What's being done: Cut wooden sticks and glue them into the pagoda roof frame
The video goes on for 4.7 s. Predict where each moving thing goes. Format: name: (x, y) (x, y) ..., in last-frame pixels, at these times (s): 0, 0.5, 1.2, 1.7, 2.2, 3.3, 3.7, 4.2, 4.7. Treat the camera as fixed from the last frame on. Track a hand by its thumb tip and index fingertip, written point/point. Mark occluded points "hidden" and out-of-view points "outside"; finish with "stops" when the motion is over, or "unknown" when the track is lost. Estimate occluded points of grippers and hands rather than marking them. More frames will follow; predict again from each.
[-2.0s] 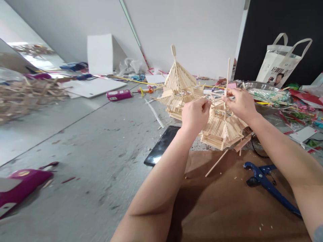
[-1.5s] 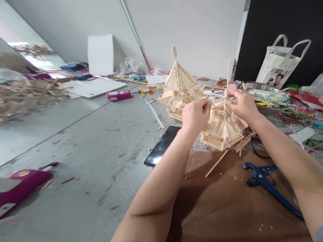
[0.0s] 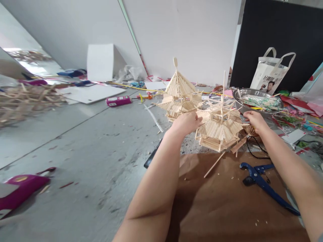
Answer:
unfinished wooden stick pagoda: (221, 128) (223, 127) (227, 125) (227, 125) (224, 125) (217, 130) (216, 131) (213, 133) (213, 133)
left hand: (137, 123)/(135, 127) (135, 121)/(134, 128) (180, 218)/(172, 213) (147, 162)/(144, 158) (143, 153)/(142, 150) (135, 140)/(132, 141) (129, 149)/(129, 147) (133, 169)/(130, 174) (140, 179)/(144, 180)
right hand: (178, 119)/(179, 119) (178, 126)/(179, 126) (182, 182)/(178, 177) (184, 149)/(184, 143) (178, 135)/(177, 130) (177, 153)/(169, 151) (169, 164)/(168, 161) (164, 177)/(159, 178) (163, 177)/(162, 180)

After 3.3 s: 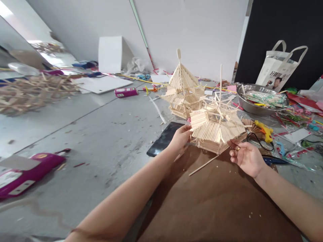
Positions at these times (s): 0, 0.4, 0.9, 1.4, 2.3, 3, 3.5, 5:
thin wooden stick: (204, 165) (204, 165) (204, 165) (214, 167) (213, 105) stops
left hand: (135, 133)/(132, 134) (129, 141)/(129, 140) (131, 160)/(128, 165) (137, 170)/(141, 172) (134, 115)/(137, 116) (136, 115)/(138, 121) (137, 116)/(139, 121) (138, 116)/(141, 119)
right hand: (175, 148)/(168, 146) (166, 159)/(166, 155) (161, 171)/(156, 172) (160, 170)/(159, 174) (171, 112)/(169, 113) (166, 113)/(163, 112) (164, 113)/(161, 112) (163, 114)/(160, 114)

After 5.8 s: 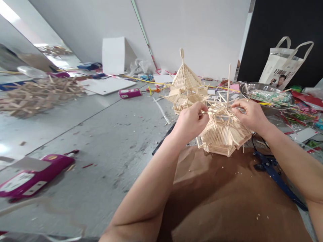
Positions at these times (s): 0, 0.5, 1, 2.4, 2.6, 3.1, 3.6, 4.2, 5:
blue cutting pliers: (271, 169) (271, 169) (271, 169) (271, 169) (271, 169) (271, 169) (271, 169) (284, 177) outside
left hand: (140, 120)/(144, 118) (140, 120)/(142, 121) (141, 121)/(142, 122) (141, 120)/(142, 122) (141, 120)/(142, 121) (141, 120)/(142, 122) (140, 120)/(142, 122) (141, 120)/(143, 121) (137, 119)/(138, 122)
right hand: (170, 114)/(167, 114) (170, 114)/(167, 114) (170, 115)/(167, 114) (196, 145)/(192, 141) (196, 146)/(193, 144) (196, 149)/(194, 145) (201, 149)/(198, 147) (210, 181)/(211, 178) (232, 176)/(229, 171)

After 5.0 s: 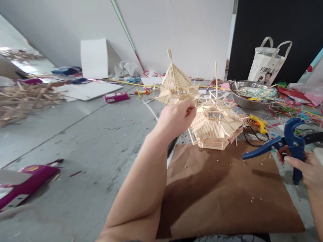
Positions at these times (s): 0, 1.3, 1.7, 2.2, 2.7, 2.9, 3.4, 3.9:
thin wooden stick: (205, 104) (241, 135) (241, 136) (234, 135) (243, 141) (246, 143) (247, 144) (248, 145)
blue cutting pliers: (291, 143) (274, 143) (254, 151) (264, 144) (253, 153) (251, 154) (251, 157) (253, 158)
left hand: (128, 116)/(129, 119) (179, 143)/(176, 147) (181, 145)/(178, 150) (180, 144)/(176, 148) (183, 148)/(179, 154) (184, 150)/(180, 155) (184, 150)/(183, 154) (184, 151)/(181, 156)
right hand: (217, 160)/(215, 156) (204, 155)/(205, 142) (195, 163)/(191, 147) (204, 154)/(204, 140) (196, 163)/(192, 148) (195, 164)/(191, 149) (194, 165)/(189, 152) (194, 166)/(189, 154)

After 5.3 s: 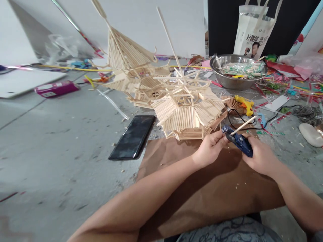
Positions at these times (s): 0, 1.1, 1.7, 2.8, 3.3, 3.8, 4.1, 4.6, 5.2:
thin wooden stick: (241, 127) (241, 132) (241, 129) (233, 128) (225, 131) (226, 137) (221, 129) (223, 127) (198, 74)
blue cutting pliers: (241, 143) (237, 142) (239, 143) (238, 146) (230, 141) (238, 133) (253, 117) (259, 111) (259, 111)
left hand: (167, 142)/(167, 146) (167, 143)/(164, 151) (169, 142)/(167, 148) (167, 138)/(163, 148) (162, 140)/(162, 148) (166, 145)/(164, 153) (160, 150)/(163, 147) (169, 155)/(166, 153) (103, 104)/(110, 105)
right hand: (180, 155)/(175, 141) (181, 156)/(176, 141) (179, 156)/(175, 144) (178, 156)/(176, 153) (177, 157)/(179, 157) (181, 148)/(181, 146) (188, 129)/(197, 117) (177, 135)/(175, 136) (118, 71)/(129, 79)

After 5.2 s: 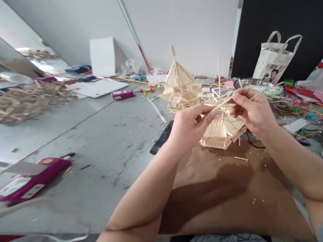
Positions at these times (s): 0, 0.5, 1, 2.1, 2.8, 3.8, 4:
thin wooden stick: (222, 104) (210, 97) (207, 100) (206, 100) (204, 102) (199, 99) (198, 99)
yellow hot glue gun: (261, 126) (261, 126) (261, 126) (261, 126) (261, 126) (263, 114) (272, 103)
left hand: (152, 117)/(152, 117) (135, 109)/(137, 112) (137, 110)/(140, 113) (138, 111)/(140, 114) (138, 111)/(140, 113) (135, 108)/(134, 117) (134, 107)/(134, 114)
right hand: (166, 98)/(169, 102) (165, 102)/(165, 103) (158, 106)/(158, 102) (159, 103)/(158, 100) (213, 106)/(211, 106) (200, 125)/(203, 129) (207, 116)/(208, 117)

